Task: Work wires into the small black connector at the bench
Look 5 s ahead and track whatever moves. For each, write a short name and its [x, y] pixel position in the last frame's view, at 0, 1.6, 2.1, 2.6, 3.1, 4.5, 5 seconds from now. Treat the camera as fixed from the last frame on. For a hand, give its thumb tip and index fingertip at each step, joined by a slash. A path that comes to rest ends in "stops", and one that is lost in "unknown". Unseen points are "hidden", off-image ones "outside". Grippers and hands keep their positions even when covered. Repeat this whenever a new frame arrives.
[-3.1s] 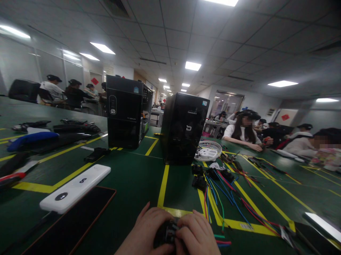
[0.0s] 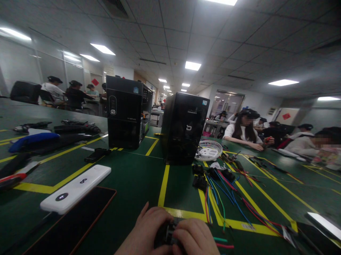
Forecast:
small black connector with colored wires: [169, 234] [174, 242] [172, 230] stops
left hand: [164, 250]/[174, 227] [165, 245]/[174, 239] [164, 246]/[174, 223] [163, 244]/[172, 222] [164, 244]/[172, 221] [167, 244]/[171, 224] [165, 247]/[172, 224]

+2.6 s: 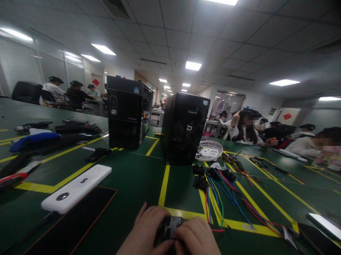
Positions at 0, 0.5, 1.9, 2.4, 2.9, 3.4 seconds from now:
right hand: [185, 236]/[179, 240] [191, 227]/[183, 228] [190, 225]/[185, 227] [189, 225]/[184, 228] [186, 225]/[182, 230] [186, 229]/[180, 234]

